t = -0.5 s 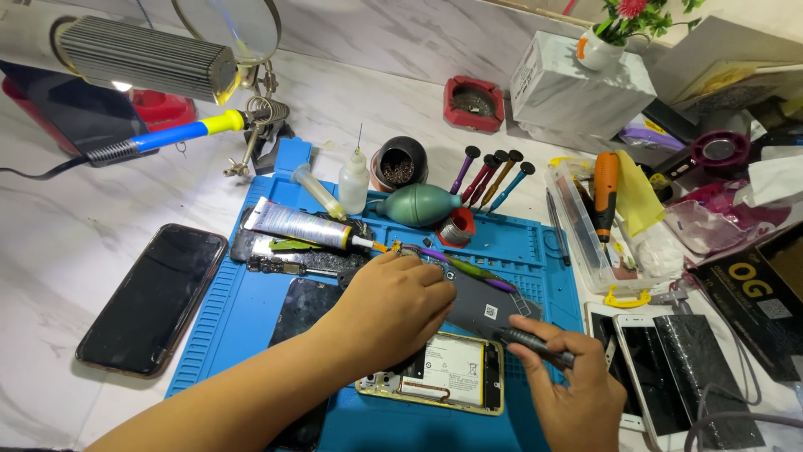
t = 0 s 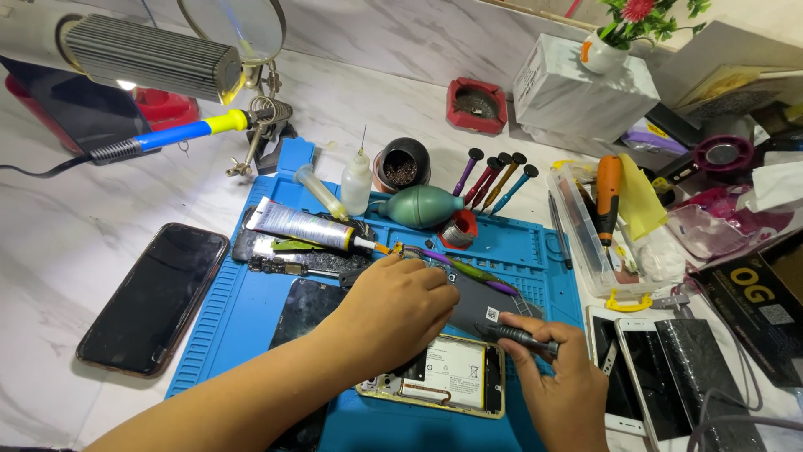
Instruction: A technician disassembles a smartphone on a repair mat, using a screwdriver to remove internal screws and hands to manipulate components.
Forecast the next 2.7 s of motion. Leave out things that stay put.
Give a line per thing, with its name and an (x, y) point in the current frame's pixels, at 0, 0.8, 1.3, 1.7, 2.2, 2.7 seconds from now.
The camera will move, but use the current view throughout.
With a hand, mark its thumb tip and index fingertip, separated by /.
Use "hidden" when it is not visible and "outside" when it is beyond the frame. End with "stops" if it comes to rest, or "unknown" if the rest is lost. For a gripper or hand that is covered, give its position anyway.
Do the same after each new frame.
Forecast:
dark gray precision screwdriver: (521, 336) (547, 360) (549, 362) (489, 370) (417, 366) (419, 359)
left hand: (453, 306)/(444, 310) (466, 337)/(463, 336) (461, 340)/(463, 330) (397, 312)/(403, 314) (367, 337)/(368, 326) (355, 327)/(363, 330)
right hand: (506, 343)/(536, 335) (527, 359)/(575, 363) (529, 359)/(575, 366) (468, 371)/(512, 357) (399, 380)/(432, 348) (401, 378)/(429, 339)

